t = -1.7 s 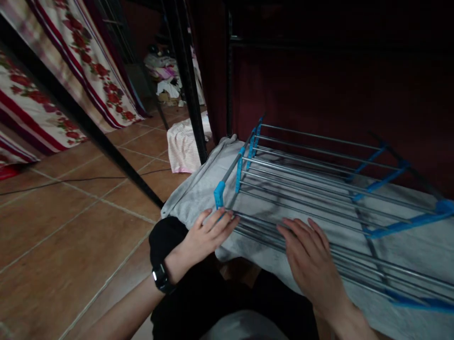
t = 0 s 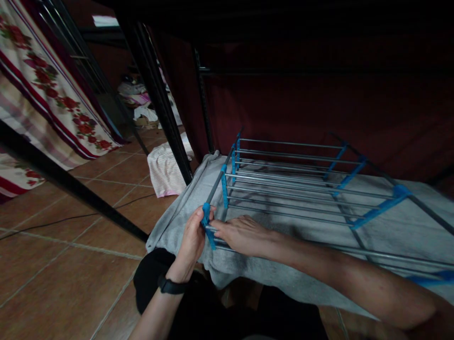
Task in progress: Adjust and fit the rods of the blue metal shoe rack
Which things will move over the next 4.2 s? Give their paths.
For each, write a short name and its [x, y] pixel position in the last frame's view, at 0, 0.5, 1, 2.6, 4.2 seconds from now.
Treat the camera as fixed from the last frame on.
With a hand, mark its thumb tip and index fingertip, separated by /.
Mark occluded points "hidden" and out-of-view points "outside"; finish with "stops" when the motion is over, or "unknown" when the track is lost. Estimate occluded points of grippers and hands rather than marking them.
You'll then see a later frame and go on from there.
right hand: [216, 236]/[212, 226] [216, 227]/[213, 223] [215, 227]/[213, 225] [212, 226]/[214, 217] unknown

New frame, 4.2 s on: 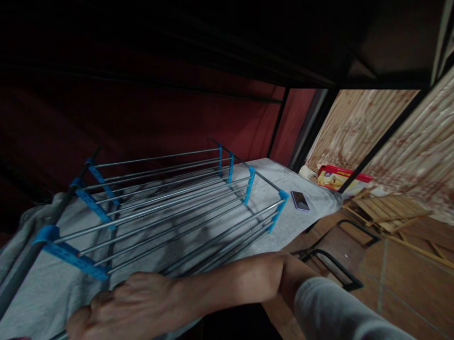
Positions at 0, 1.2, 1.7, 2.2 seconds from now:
metal shoe rack with blue connectors: hidden hidden [177, 213] [188, 204]

